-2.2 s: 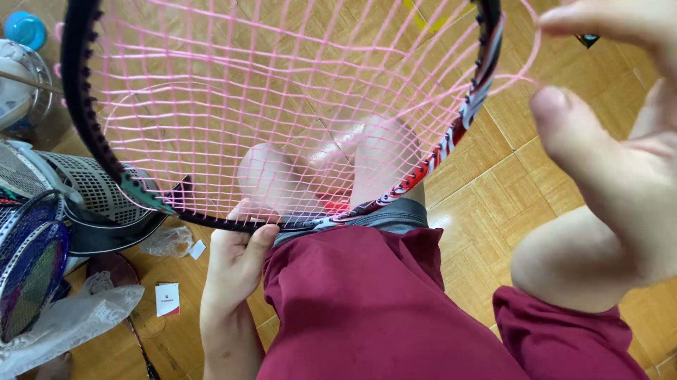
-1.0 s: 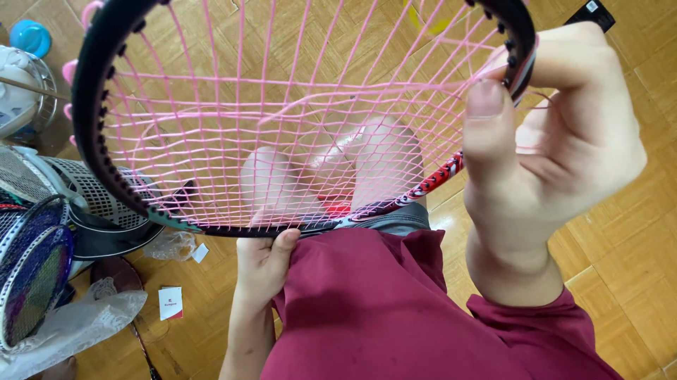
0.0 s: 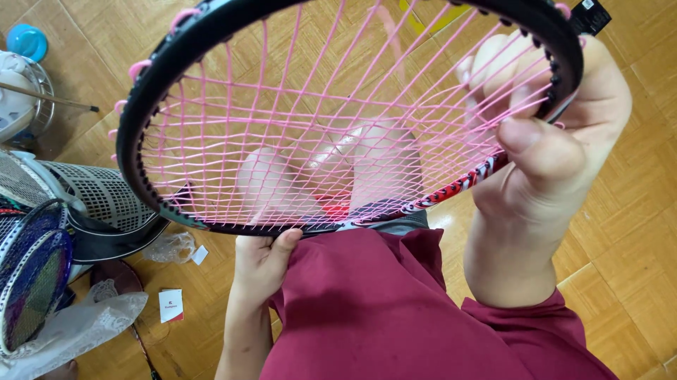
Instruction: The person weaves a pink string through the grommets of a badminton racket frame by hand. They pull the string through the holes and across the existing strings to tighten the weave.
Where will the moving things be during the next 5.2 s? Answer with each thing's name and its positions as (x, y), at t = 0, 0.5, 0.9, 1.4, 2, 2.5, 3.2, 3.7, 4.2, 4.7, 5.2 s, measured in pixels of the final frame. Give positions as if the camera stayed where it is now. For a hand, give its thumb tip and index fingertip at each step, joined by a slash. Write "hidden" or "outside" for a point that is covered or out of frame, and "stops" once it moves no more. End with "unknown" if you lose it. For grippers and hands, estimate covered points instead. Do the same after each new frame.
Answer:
black and red badminton racket: (344, 111) (324, 108) (339, 106) (336, 104) (342, 105) (367, 119) (304, 110) (276, 103) (288, 104) stops
pink racket string: (487, 116) (488, 85) (498, 72) (485, 83) (473, 96) (471, 124) (502, 130) (513, 106) (511, 79) (454, 89) (443, 100)
left hand: (295, 232)/(296, 215) (297, 227)/(298, 214) (298, 227)/(298, 212) (292, 225)/(292, 206) (294, 225)/(294, 207) (299, 230)/(305, 223) (284, 226)/(291, 221) (274, 221)/(281, 213) (287, 223)/(287, 205) (290, 225)/(290, 208) (290, 229)/(289, 209)
right hand: (507, 124)/(520, 115) (500, 75)/(514, 76) (492, 74)/(522, 63) (480, 83)/(484, 73) (485, 100)/(488, 81) (557, 127)/(509, 131) (583, 72)/(536, 57) (553, 117)/(551, 116) (571, 99)/(583, 91) (461, 103)/(491, 44) (457, 119)/(464, 82)

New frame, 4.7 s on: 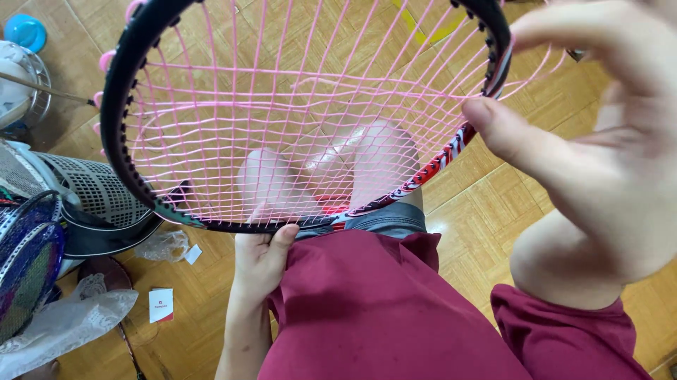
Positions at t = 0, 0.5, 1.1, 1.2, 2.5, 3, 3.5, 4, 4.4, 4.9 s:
black and red badminton racket: (301, 106) (299, 107) (294, 106) (298, 103) (323, 108) (323, 107) (326, 108) (339, 127) (342, 134) (344, 136)
pink racket string: (465, 97) (456, 107) (458, 95) (458, 90) (466, 122) (456, 128) (418, 70) (396, 86) (400, 92) (401, 96)
left hand: (292, 226)/(292, 208) (292, 230)/(292, 210) (291, 227)/(294, 213) (291, 226)/(294, 212) (291, 225)/(297, 214) (293, 224)/(299, 218) (303, 219)/(309, 214) (319, 217)/(319, 224) stops
right hand: (472, 111)/(504, 55) (468, 126)/(477, 90) (478, 122)/(478, 95) (485, 117)/(478, 99) (455, 163)/(476, 149) (459, 149)/(474, 124) (421, 70)/(437, 65) (397, 71)/(409, 59) (408, 92)/(403, 85) (407, 97)/(407, 88)

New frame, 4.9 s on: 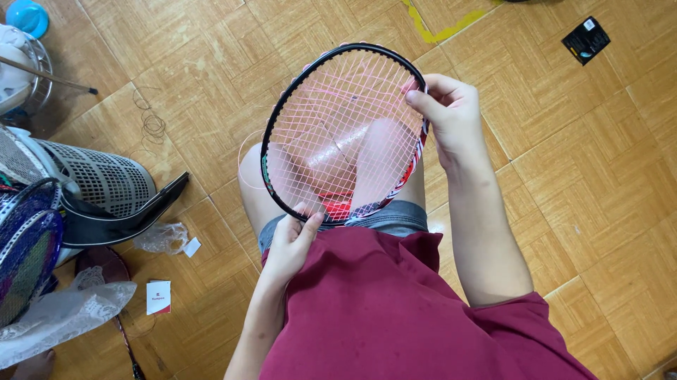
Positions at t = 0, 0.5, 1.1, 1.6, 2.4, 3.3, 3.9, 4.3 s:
right hand: (407, 96)/(408, 88) (418, 78)/(409, 78) (402, 96)/(400, 87) (397, 80)/(402, 75) (398, 85)/(397, 73) (395, 82)/(395, 73) (402, 96)/(399, 88) (388, 89)/(392, 54)

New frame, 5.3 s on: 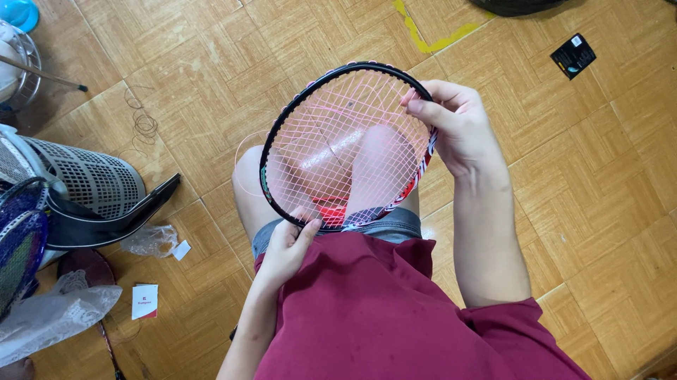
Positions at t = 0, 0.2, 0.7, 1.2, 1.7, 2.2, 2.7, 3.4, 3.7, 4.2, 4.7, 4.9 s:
black and red badminton racket: (348, 146) (349, 145) (354, 148) (354, 149) (356, 153) (356, 151) (352, 154) (355, 155) stops
pink racket string: (402, 104) (401, 103) (406, 114) (404, 118) (400, 109) (408, 111) (397, 111) (401, 108) (402, 112) (405, 118) (405, 114) (402, 111)
right hand: (403, 100)/(401, 88) (402, 96)/(400, 85) (409, 113)/(405, 101) (401, 116)/(406, 101) (398, 101)/(407, 104) (413, 100)/(404, 102) (395, 98)/(400, 99) (399, 102)/(396, 93) (402, 108)/(398, 97) (409, 117)/(404, 106) (408, 109)/(407, 102) (397, 107)/(404, 104)

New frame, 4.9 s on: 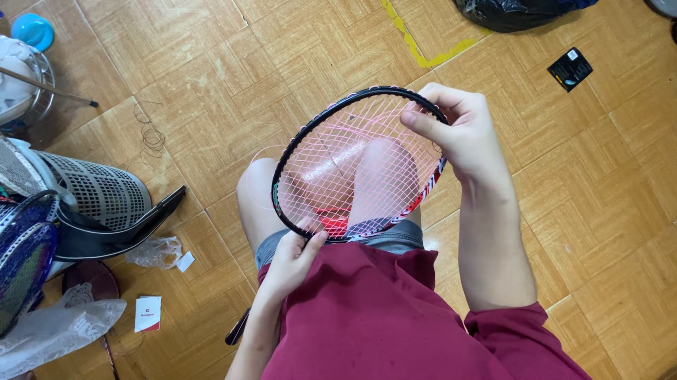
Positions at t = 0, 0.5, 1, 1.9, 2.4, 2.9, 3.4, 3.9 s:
pink racket string: (400, 117) (402, 112) (402, 119) (397, 117) (397, 118) (396, 121) (381, 116) (378, 114)
left hand: (323, 233)/(323, 239) (326, 232)/(322, 238) (326, 236)/(322, 243) (323, 235)/(321, 238) (324, 239)/(316, 252) (322, 238)/(314, 248) (320, 234)/(311, 242) (318, 233)/(313, 238)
right hand: (395, 113)/(402, 111) (401, 95)/(405, 98) (404, 118)/(399, 104) (399, 111)/(402, 106) (402, 117)/(394, 102) (401, 121)/(394, 105) (383, 117)/(388, 110) (381, 110)/(385, 100)

